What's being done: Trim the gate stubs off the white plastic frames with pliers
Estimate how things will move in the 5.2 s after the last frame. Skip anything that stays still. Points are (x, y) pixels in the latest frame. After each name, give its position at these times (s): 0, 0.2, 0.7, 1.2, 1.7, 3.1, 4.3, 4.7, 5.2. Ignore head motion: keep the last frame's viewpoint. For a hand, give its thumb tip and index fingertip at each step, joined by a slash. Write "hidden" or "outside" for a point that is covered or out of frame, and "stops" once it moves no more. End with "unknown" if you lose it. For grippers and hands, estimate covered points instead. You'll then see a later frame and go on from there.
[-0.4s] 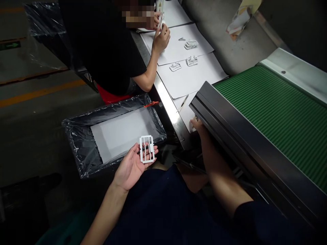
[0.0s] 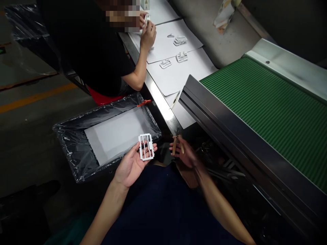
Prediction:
white plastic frame: (146, 147) (152, 148) (160, 166) (158, 178) (154, 186) (163, 185) (167, 183) (164, 176) (164, 177)
cutting pliers with tan handles: (177, 142) (176, 147) (174, 150) (169, 161) (165, 165) (176, 172) (190, 165) (193, 165) (181, 155)
left hand: (142, 143)/(148, 141) (151, 148)/(153, 143) (153, 151)/(154, 148) (156, 165)/(151, 168) (155, 168)/(153, 173) (162, 169)/(162, 174) (167, 167)/(173, 172) (160, 153)/(176, 165) (162, 155)/(176, 167)
right hand: (181, 138)/(173, 138) (176, 150)/(170, 150) (166, 164)/(170, 159) (162, 175)/(165, 168) (159, 181)/(160, 174) (190, 179)/(189, 173) (196, 173)/(195, 174) (195, 172)/(192, 167) (179, 164)/(180, 161)

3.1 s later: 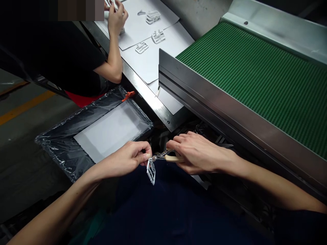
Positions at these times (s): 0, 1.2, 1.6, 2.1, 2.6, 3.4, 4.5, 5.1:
white plastic frame: (151, 171) (156, 168) (154, 162) (154, 163) (148, 161) (148, 166) (148, 140) hidden
cutting pliers with tan handles: (165, 156) (181, 147) (183, 147) (169, 139) (176, 142) (168, 152) (180, 148) (195, 167)
left hand: (150, 156)/(150, 161) (154, 154)/(163, 157) (147, 142)/(166, 150) (151, 143)/(166, 152) (144, 141)/(159, 149) (151, 144)/(164, 159) (164, 131)/(163, 130) outside
right hand: (179, 160)/(177, 154) (187, 153)/(187, 154) (186, 153)/(183, 148) (169, 148)/(169, 145) (173, 147)/(175, 144) (177, 156)/(174, 151) (181, 155)/(181, 151) unknown

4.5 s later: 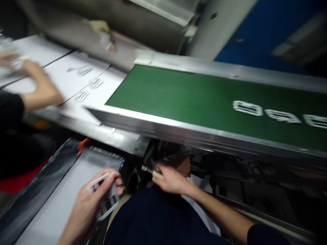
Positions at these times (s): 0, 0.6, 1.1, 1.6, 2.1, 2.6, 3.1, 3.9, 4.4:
white plastic frame: (104, 195) hidden hidden (95, 189) (83, 226) (87, 216) (100, 222) (123, 203) (129, 202)
white plastic frame: (247, 108) (247, 108) (258, 102) (132, 187) (117, 204) (125, 200) (130, 215) (140, 217) (142, 218)
cutting pliers with tan handles: (153, 172) (175, 180) (192, 186) (175, 166) (132, 174) (142, 175) (139, 193) (151, 195) (149, 196)
left hand: (118, 175)/(120, 172) (245, 101)/(238, 98) (253, 103)/(252, 101) (124, 188)/(125, 182) (105, 203)/(111, 199) (107, 205)/(109, 211) (119, 214)/(122, 216) (133, 204)/(135, 211) (137, 202)/(136, 210)

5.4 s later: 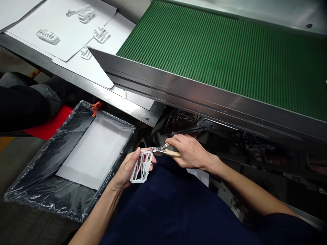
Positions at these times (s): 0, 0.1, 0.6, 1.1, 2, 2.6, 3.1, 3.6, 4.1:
white plastic frame: (140, 167) (140, 167) (140, 168) (141, 166) (148, 155) (133, 161) (118, 174) (99, 174) (112, 159)
white plastic frame: (142, 167) (142, 167) (142, 167) (143, 165) (149, 154) (135, 162) (119, 176) (101, 175) (114, 158)
cutting pliers with tan handles: (165, 150) (165, 151) (165, 152) (166, 146) (163, 140) (158, 121) (152, 109) (148, 101) (148, 101)
slim trimming knife: (125, 94) (125, 94) (125, 94) (125, 94) (125, 94) (125, 94) (125, 94) (122, 92) (124, 155)
left hand: (141, 148)/(153, 150) (141, 149)/(153, 150) (143, 149)/(155, 151) (142, 144)/(156, 149) (157, 160)/(154, 142) (139, 151)/(140, 143) (106, 161)/(117, 154) (97, 163)/(103, 158) (121, 157)/(120, 148)
right hand: (174, 153)/(168, 147) (174, 153)/(167, 148) (175, 154)/(172, 153) (171, 150)/(169, 148) (163, 145)/(164, 145) (151, 123)/(153, 122) (135, 98)/(139, 97) (118, 96)/(119, 97) (129, 155)/(123, 151)

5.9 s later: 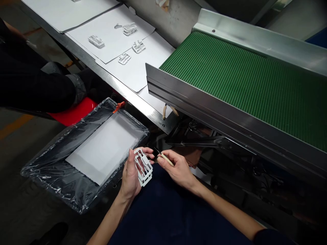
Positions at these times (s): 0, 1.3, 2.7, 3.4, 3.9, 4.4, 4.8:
white plastic frame: (143, 169) (135, 160) (148, 162) (147, 163) (148, 162) (136, 156) (131, 152)
white plastic frame: (143, 164) (154, 158) (146, 163) (145, 163) (148, 164) (136, 158) (131, 153)
slim trimming knife: (165, 158) (172, 153) (160, 164) (159, 162) (156, 151) (163, 129) (159, 104)
left hand: (132, 150)/(148, 151) (133, 145)/(142, 145) (157, 163)/(154, 153) (155, 162)/(151, 154) (156, 162)/(153, 153) (124, 141)/(142, 141) (119, 139)/(136, 138)
right hand: (159, 160)/(158, 159) (163, 156)/(160, 157) (166, 166)/(161, 166) (164, 165)/(160, 165) (154, 156)/(157, 162) (157, 132)/(159, 129) (154, 108)/(156, 103)

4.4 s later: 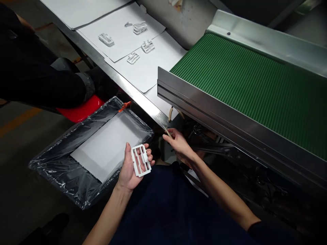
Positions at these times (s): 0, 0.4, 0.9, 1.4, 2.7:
white plastic frame: (141, 160) (136, 154) (133, 145) (117, 99) (115, 49)
white plastic frame: (141, 161) (136, 156) (134, 147) (119, 100) (116, 50)
slim trimming knife: (168, 132) (165, 106) (169, 109) stops
left hand: (130, 144)/(148, 145) (125, 141)/(142, 141) (126, 135)/(140, 136) (113, 96)/(124, 100) (81, 116)/(79, 118)
right hand: (163, 135)/(165, 132) (160, 110)/(163, 105) (128, 132)/(132, 135) (140, 94)/(141, 91) (145, 95)/(146, 91)

